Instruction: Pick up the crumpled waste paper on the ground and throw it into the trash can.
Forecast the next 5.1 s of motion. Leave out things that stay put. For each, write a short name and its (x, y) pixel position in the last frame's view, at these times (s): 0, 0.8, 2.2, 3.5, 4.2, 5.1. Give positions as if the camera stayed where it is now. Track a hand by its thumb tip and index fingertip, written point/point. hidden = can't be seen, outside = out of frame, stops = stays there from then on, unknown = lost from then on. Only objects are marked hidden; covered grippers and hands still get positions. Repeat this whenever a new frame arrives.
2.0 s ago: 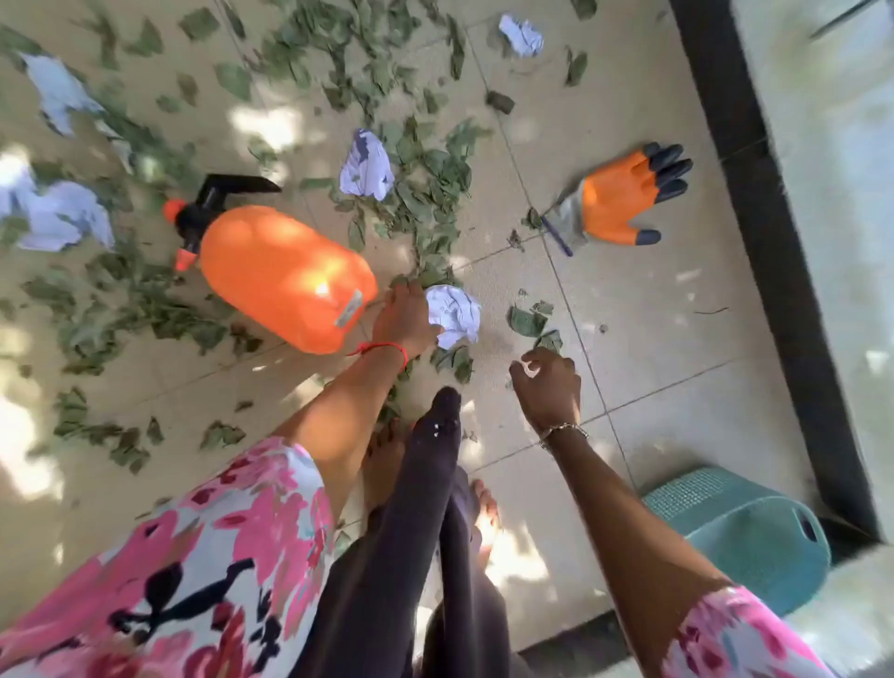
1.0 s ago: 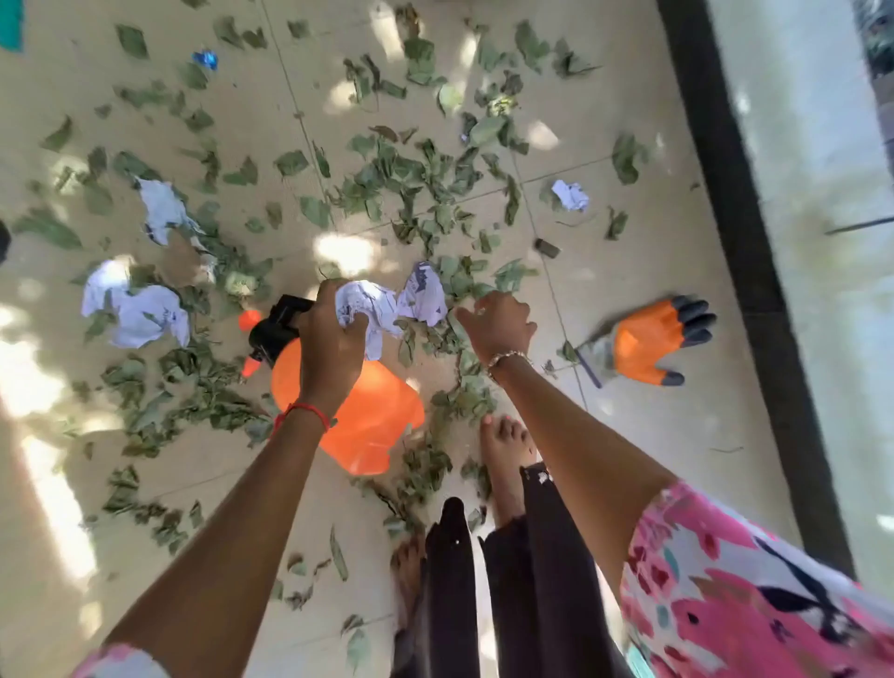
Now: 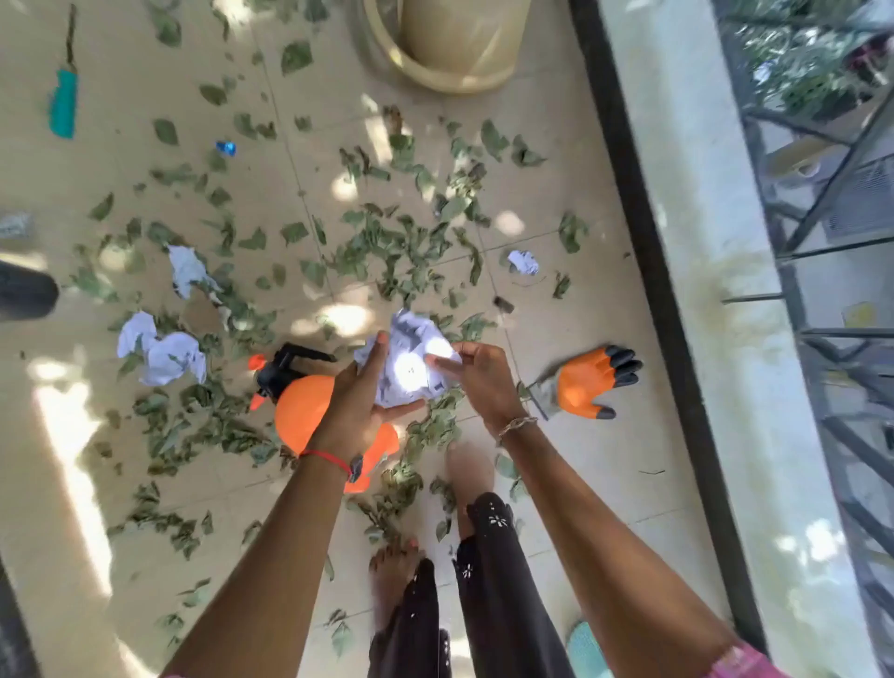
crumpled white paper ball: (398, 366) (400, 305) (365, 281) (159, 210) (151, 288) (141, 379)
crumpled white paper with writing: (423, 343) (421, 312) hidden hidden hidden hidden
left hand: (387, 338)/(408, 341) (419, 302)/(403, 296) (370, 273)/(360, 273) (177, 200)/(168, 185) (156, 277)/(148, 285) (153, 368)/(139, 369)
right hand: (425, 359)/(446, 370) (511, 283)/(528, 268) (434, 226)/(439, 214) (180, 188)/(179, 189) (188, 221)/(188, 223) (135, 310)/(140, 321)

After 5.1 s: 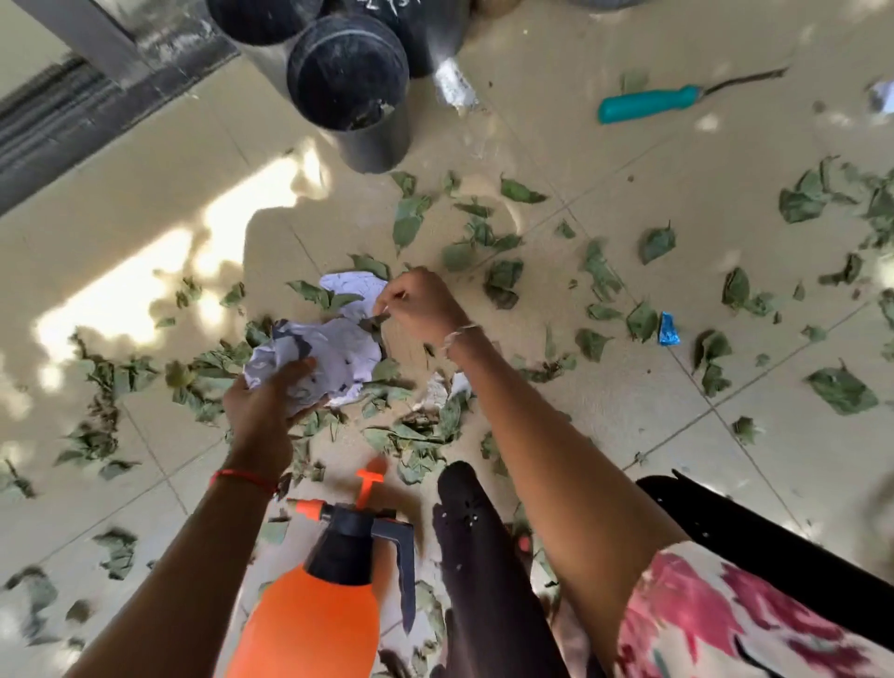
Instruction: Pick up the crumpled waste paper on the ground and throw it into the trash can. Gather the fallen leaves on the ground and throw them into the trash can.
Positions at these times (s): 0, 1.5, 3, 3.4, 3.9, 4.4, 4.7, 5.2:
crumpled white paper ball: (291, 363) hidden hidden hidden outside hidden hidden hidden
folded white paper piece: (353, 289) hidden hidden hidden outside hidden hidden hidden

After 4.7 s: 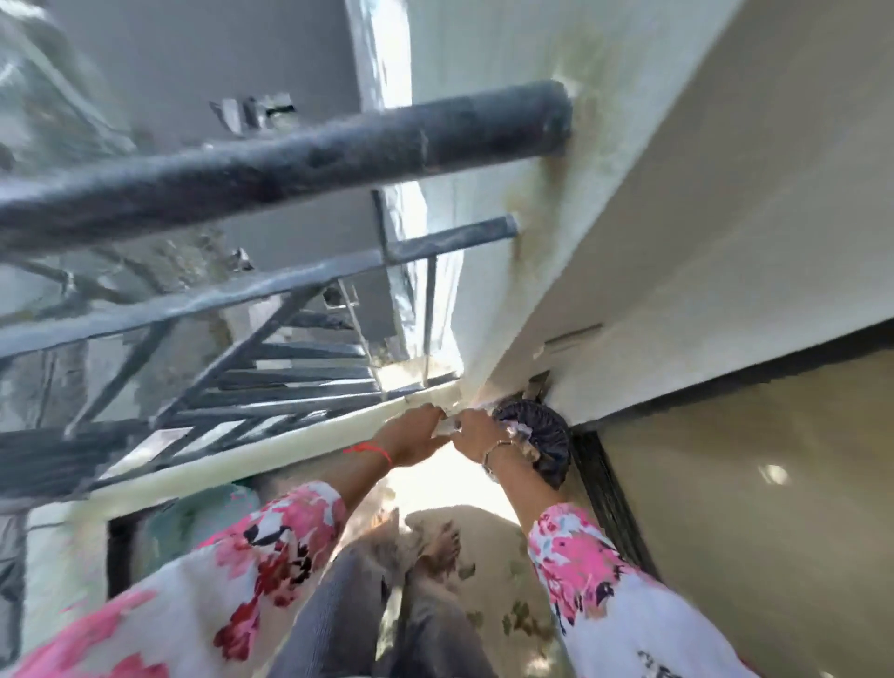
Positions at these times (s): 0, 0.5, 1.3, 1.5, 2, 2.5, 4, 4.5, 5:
left hand: (449, 435)/(440, 421) (140, 561)/(117, 530) outside outside outside outside outside outside outside
right hand: (459, 428)/(457, 424) (184, 543)/(203, 507) outside outside outside outside outside outside outside

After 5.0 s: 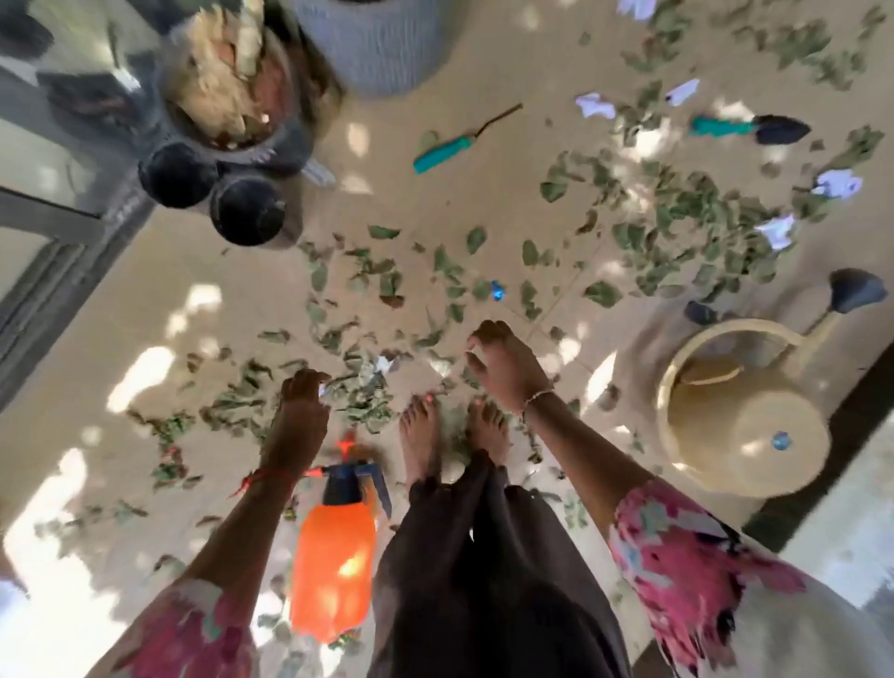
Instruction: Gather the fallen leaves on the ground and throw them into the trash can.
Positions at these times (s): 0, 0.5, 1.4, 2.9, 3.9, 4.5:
small blue wrapper: (496, 291) (496, 291) (496, 291) (629, 204) hidden hidden
left hand: (315, 408)/(322, 376) (319, 410)/(308, 381) (436, 304)/(439, 299) (599, 212)/(611, 201) (699, 59)/(693, 79) (608, 89)/(598, 101)
right hand: (478, 358)/(478, 352) (388, 370)/(370, 352) (433, 305)/(425, 302) (623, 223)/(606, 213) (762, 125)/(754, 126) (647, 136)/(649, 148)

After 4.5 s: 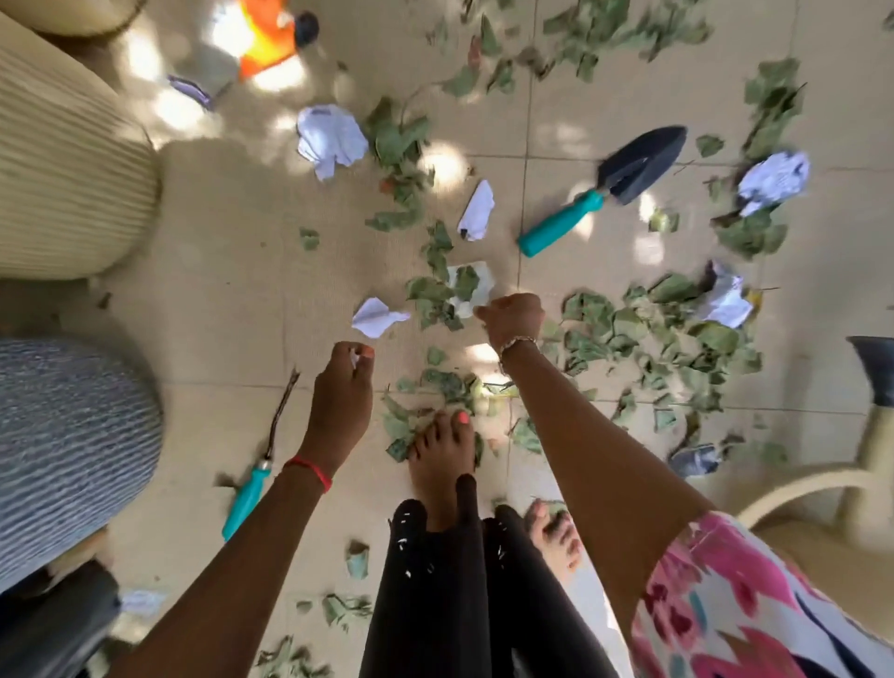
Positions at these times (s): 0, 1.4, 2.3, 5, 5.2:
small white paper scrap: (377, 317) (375, 318) (478, 335) (617, 232) (611, 151)
pointed crumpled white paper: (724, 298) (724, 298) (724, 298) (605, 295) (600, 231)
dark grey wrapper: (696, 459) (696, 459) (696, 459) (789, 380) hidden
left hand: (364, 348)/(367, 356) (374, 311)/(344, 304) (518, 308)/(539, 311) (758, 245)/(719, 157) (731, 150)/(690, 152)
right hand: (469, 309)/(485, 310) (478, 231)/(460, 198) (540, 347)/(524, 328) (850, 352)/(843, 356) (890, 262)/(887, 234)

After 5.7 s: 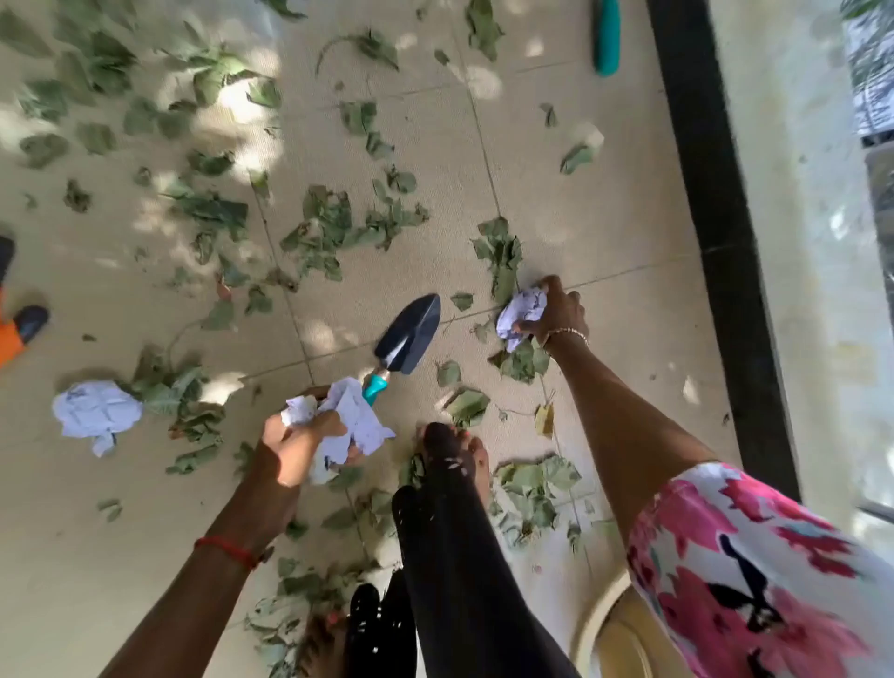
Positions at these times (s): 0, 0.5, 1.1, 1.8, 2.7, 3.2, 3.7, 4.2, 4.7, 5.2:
small white paper scrap: (303, 414) (199, 440) outside outside (93, 434) (119, 446) hidden hidden hidden hidden
pointed crumpled white paper: (355, 415) (273, 429) outside (19, 521) (139, 425) (157, 436) hidden hidden hidden hidden
wide crumpled white paper: (96, 411) (96, 411) (96, 411) (76, 418) (258, 383) (291, 380) hidden hidden hidden hidden
left hand: (353, 419)/(359, 408) (293, 446)/(267, 432) outside (38, 520)/(15, 538) (134, 442)/(137, 451) (149, 445)/(150, 446) unknown
right hand: (509, 333)/(538, 298) (513, 323)/(520, 318) (132, 380)/(147, 361) (123, 459)/(108, 442) (254, 370)/(267, 330) (323, 410)/(306, 387) unknown

